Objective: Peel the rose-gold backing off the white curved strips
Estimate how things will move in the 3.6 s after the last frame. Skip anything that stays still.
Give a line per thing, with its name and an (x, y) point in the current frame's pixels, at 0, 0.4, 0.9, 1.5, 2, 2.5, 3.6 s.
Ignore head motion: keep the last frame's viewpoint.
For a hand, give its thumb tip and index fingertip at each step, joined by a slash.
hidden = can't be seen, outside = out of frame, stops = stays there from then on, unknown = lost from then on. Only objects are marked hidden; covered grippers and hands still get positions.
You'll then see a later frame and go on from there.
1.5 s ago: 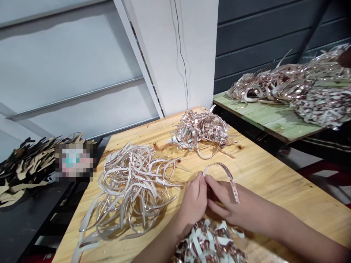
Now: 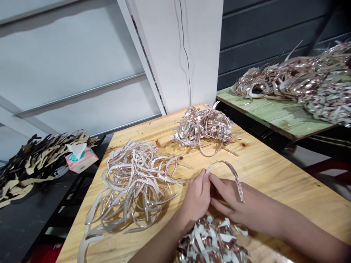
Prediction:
white and rose-gold curved strip: (220, 162) (212, 157) (225, 163) (205, 172) (206, 177) (205, 169) (194, 185)
left hand: (208, 173)/(215, 182) (205, 172)/(210, 184) (212, 176)/(212, 192) (205, 172)/(205, 186) (202, 169)/(202, 180) (201, 177)/(197, 181) (196, 165)/(208, 168)
right hand: (216, 199)/(206, 176) (209, 185)/(207, 190) (212, 163)/(212, 164) (208, 163)/(211, 175) (205, 170)/(209, 172) (209, 166)/(210, 164) (204, 176)/(193, 174)

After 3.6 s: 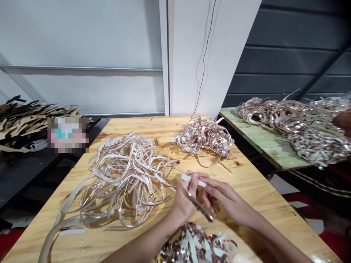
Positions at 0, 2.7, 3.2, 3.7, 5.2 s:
white and rose-gold curved strip: (192, 191) hidden hidden (194, 181) (206, 189)

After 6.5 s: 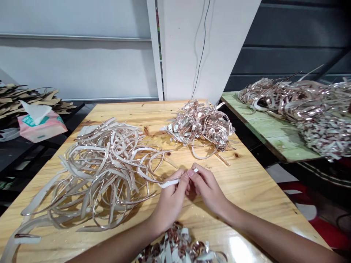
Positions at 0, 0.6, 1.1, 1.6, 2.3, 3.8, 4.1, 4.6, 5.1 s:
white and rose-gold curved strip: (178, 181) (179, 185) (180, 186) stops
left hand: (189, 172)/(189, 188) (190, 176)/(190, 192) (192, 178)/(191, 195) stops
right hand: (189, 170)/(194, 185) (189, 180)/(195, 195) (189, 182)/(195, 196) stops

